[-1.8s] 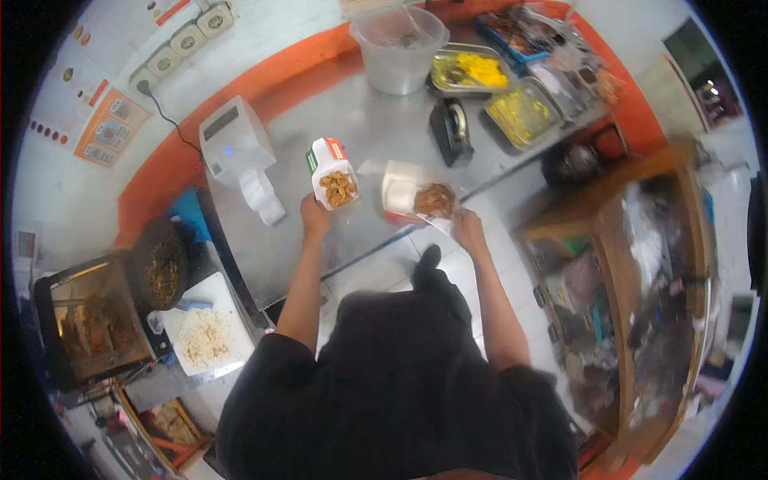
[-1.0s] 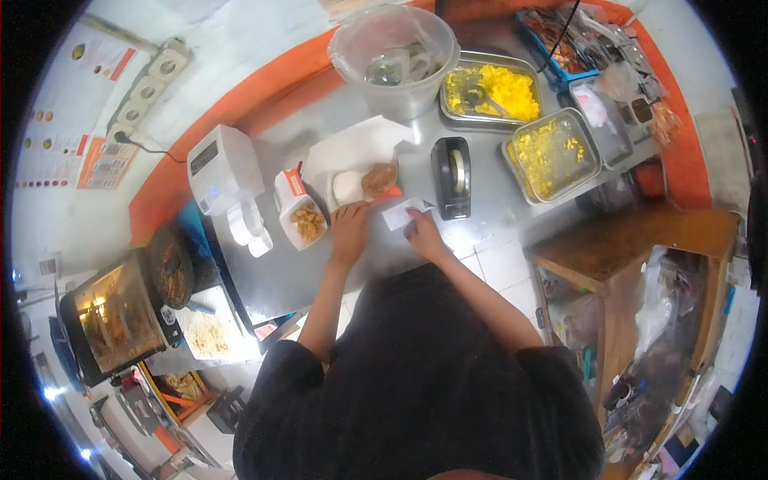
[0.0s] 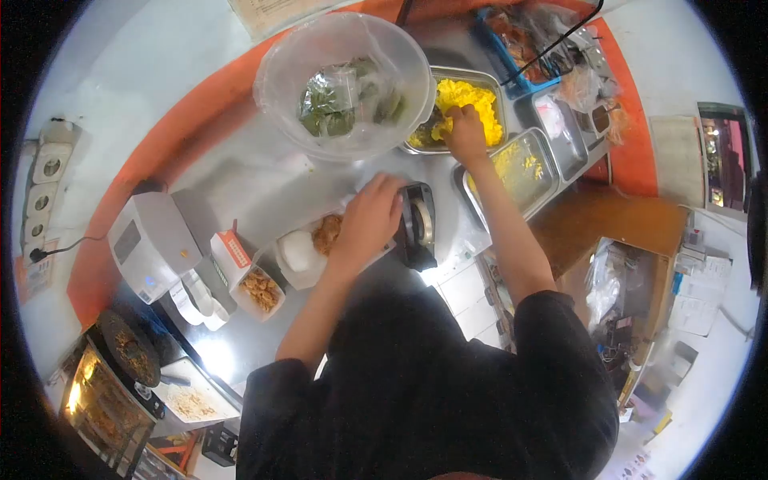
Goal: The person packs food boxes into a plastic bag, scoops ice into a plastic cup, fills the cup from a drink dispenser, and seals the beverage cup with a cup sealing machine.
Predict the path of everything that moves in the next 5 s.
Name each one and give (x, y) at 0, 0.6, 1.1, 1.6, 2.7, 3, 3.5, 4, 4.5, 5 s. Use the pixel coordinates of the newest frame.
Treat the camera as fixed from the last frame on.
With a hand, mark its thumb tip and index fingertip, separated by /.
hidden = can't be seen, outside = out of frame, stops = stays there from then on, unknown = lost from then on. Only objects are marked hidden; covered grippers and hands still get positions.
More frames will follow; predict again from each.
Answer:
metal serving scoop: (434, 120) (455, 96) (419, 140) (418, 134) (366, 215) (444, 127) (434, 98) stops
portion of scrambled egg: hidden (453, 109) (417, 141) (418, 134) (326, 235) stops
small green sauce packet: hidden hidden hidden hidden hidden (331, 96) (310, 105) (293, 154) hidden hidden
left hand: (400, 200)/(402, 189) (415, 166)/(401, 136) (411, 155)/(408, 146) (411, 156)/(410, 136) (317, 163)/(332, 155) (320, 112)/(324, 110) (320, 118)/(303, 90) (326, 175)/(293, 159) (360, 277)/(341, 274) (475, 286)/(459, 274)
right hand: (446, 128)/(446, 122) (461, 123)/(459, 120) (434, 132)/(433, 132) (443, 139)/(441, 141) (393, 245)/(390, 234) (465, 156)/(468, 146) (491, 233)/(489, 227) (526, 231)/(521, 223) (604, 150)/(600, 146) (571, 96)/(571, 91)

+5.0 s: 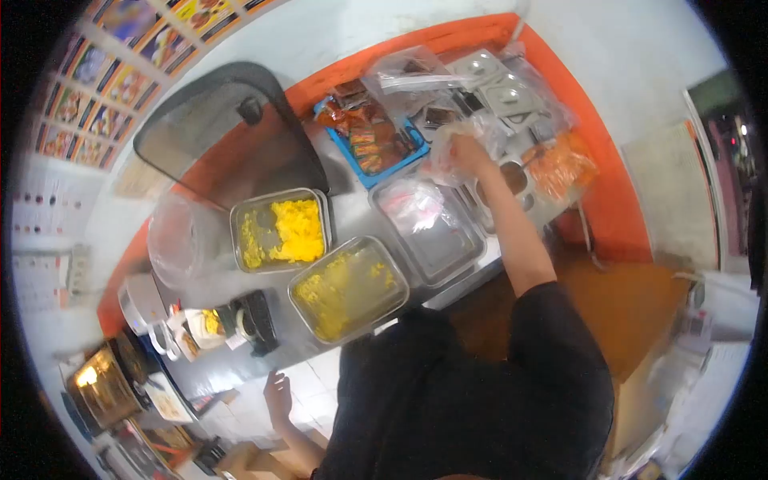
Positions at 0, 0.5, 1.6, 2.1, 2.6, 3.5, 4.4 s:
white paper order receipt: (235, 341) (235, 341) (235, 341) (235, 341) (235, 341) (235, 341) (195, 366)
small orange sauce packet: hidden (456, 158) (268, 257) (196, 348) (208, 343) (205, 337) (205, 337)
left hand: (286, 380)/(276, 367) (314, 387)/(303, 376) (241, 385)/(234, 376) (216, 392)/(213, 384) (198, 351)/(197, 346) (167, 329)/(165, 330) (147, 354)/(144, 352)
right hand: (446, 167)/(452, 158) (443, 172)/(450, 160) (260, 282)/(266, 278) (202, 332)/(203, 325) (211, 356)/(213, 348) (230, 361)/(233, 354) (206, 369)/(201, 357)

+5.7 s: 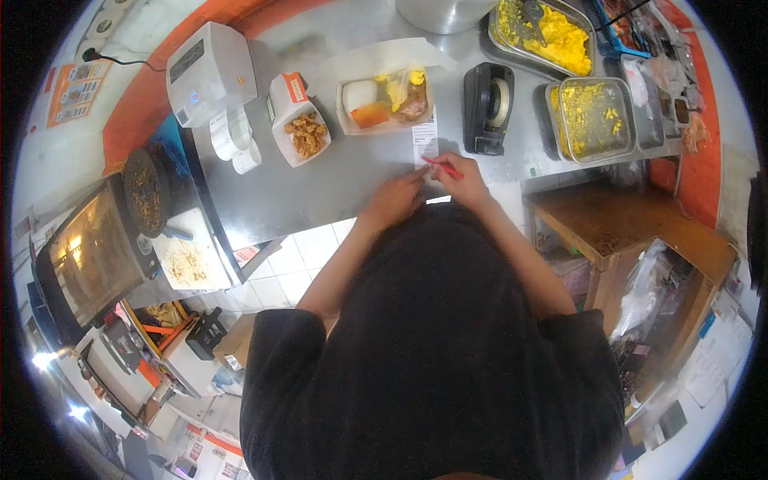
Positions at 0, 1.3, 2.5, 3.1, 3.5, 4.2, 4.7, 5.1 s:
red meal box with white interior: (385, 100) (387, 98) (399, 123) (403, 120) (403, 119) (407, 114) (406, 117) (392, 124)
white paper order receipt: (425, 144) (414, 164) stops
red pen: (443, 167) hidden hidden hidden (445, 140) stops
left hand: (420, 200)/(418, 188) (387, 138)/(371, 95) (376, 153)/(376, 123) (401, 155)/(408, 116) (405, 150)/(407, 119) (409, 146)/(399, 114) (404, 150)/(394, 114) (274, 109)/(265, 126)
right hand: (438, 165)/(436, 159) (406, 126)/(412, 86) (428, 151)/(424, 117) (447, 155)/(453, 127) (503, 156)/(496, 157) (410, 147)/(414, 152) (410, 148)/(416, 151) (336, 122)/(350, 122)

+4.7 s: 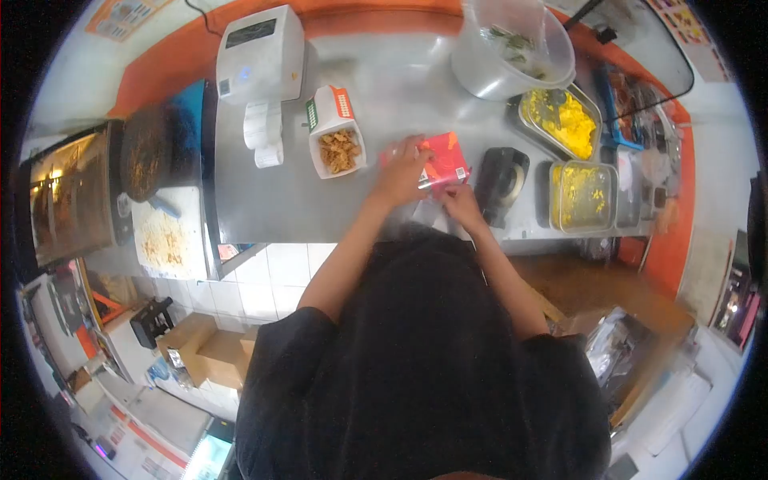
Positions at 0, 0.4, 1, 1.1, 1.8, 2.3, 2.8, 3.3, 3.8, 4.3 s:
small white snack box with yellow lettering: (337, 145) (337, 144) (339, 121) (339, 130) (344, 124) (340, 141) (329, 134) stops
left hand: (429, 191)/(430, 157) (324, 116)/(306, 129) (310, 144)/(307, 138) (310, 149)/(303, 142) (335, 143)/(323, 145) (320, 159)/(315, 164) (298, 150)/(306, 154) (313, 149)/(305, 153) (345, 155)/(325, 130) (345, 157)/(323, 133)
right hand: (434, 191)/(436, 195) (385, 149)/(393, 153) (345, 114)/(333, 106) (352, 122)/(335, 112) (357, 118)/(354, 123) (350, 137)/(360, 129) (345, 122)/(344, 127) (346, 127)/(347, 128) (470, 175)/(470, 168) (498, 235)/(494, 235)

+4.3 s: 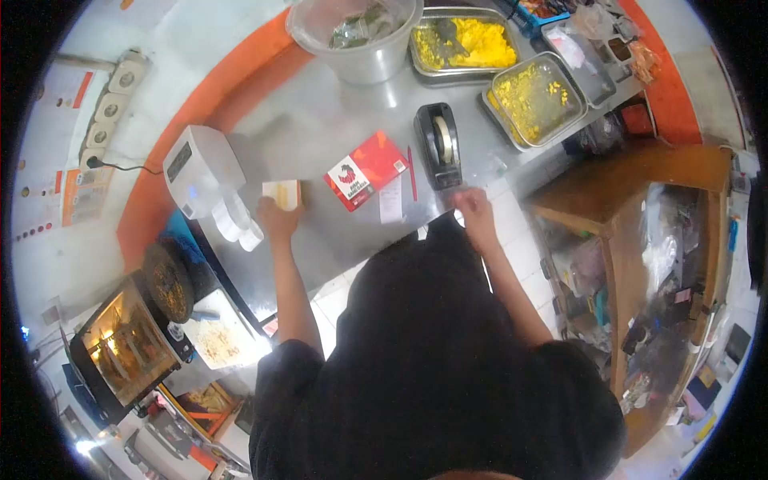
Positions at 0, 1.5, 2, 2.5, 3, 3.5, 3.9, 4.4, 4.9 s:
small white snack box with yellow lettering: (282, 196) (295, 198) (363, 167) (351, 170) (470, 162) (655, 262) (648, 294) stops
red meal box with white interior: (366, 170) (366, 170) (366, 170) (374, 164) (479, 150) (645, 266) (638, 302) stops
white paper order receipt: (390, 202) (384, 214) (386, 188) (374, 191) (486, 197) (640, 281) (636, 304) hidden hidden
left hand: (300, 206)/(272, 199) (312, 220)/(281, 196) (371, 199)/(347, 162) (361, 202)/(308, 161) (467, 207)/(428, 132) (637, 277)/(659, 239) (637, 295)/(659, 277) (661, 269)/(662, 270) (667, 265)/(665, 264)
right hand: (457, 193)/(456, 195) (386, 215)/(389, 208) (392, 182)/(398, 175) (374, 154)/(391, 155) (553, 181)/(533, 173) (626, 339)/(619, 334) (615, 361)/(609, 357) (637, 355)/(633, 353) (664, 299)/(663, 295)

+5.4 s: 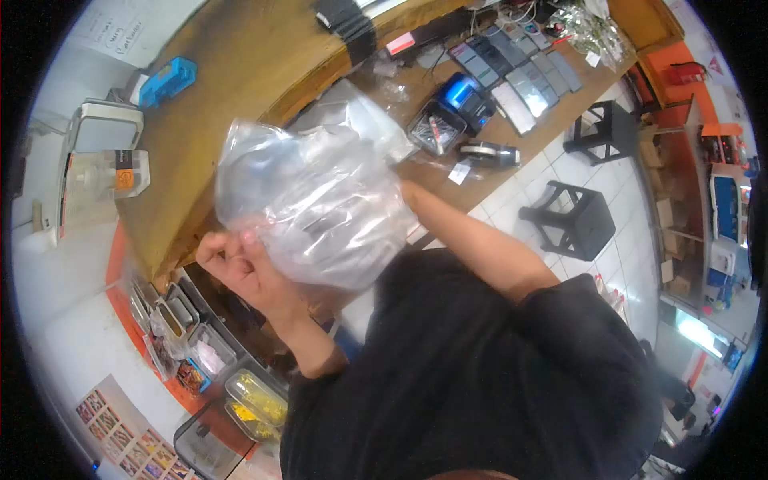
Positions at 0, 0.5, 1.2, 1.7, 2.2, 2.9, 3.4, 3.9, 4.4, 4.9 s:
clear plastic carrier bag: (314, 206) (488, 279) (426, 353) (367, 358) (348, 290) (382, 283) (411, 288) (395, 278) (381, 299) (335, 320)
left hand: (246, 236)/(250, 231) (395, 334)/(393, 301) (386, 400)/(363, 394) (363, 402)/(326, 393) (294, 349)/(247, 330) (323, 304)/(300, 292) (431, 304)/(400, 303) (346, 362)/(332, 363) (353, 317)/(297, 304) (322, 362)/(303, 351)
right hand: (353, 205)/(340, 192) (595, 235)/(560, 240) (480, 210)/(475, 209) (378, 188)/(369, 154) (423, 231)/(374, 226) (384, 278)/(367, 262) (433, 341)/(405, 306) (455, 205)/(439, 197) (377, 272)/(361, 265) (369, 318)/(367, 312)

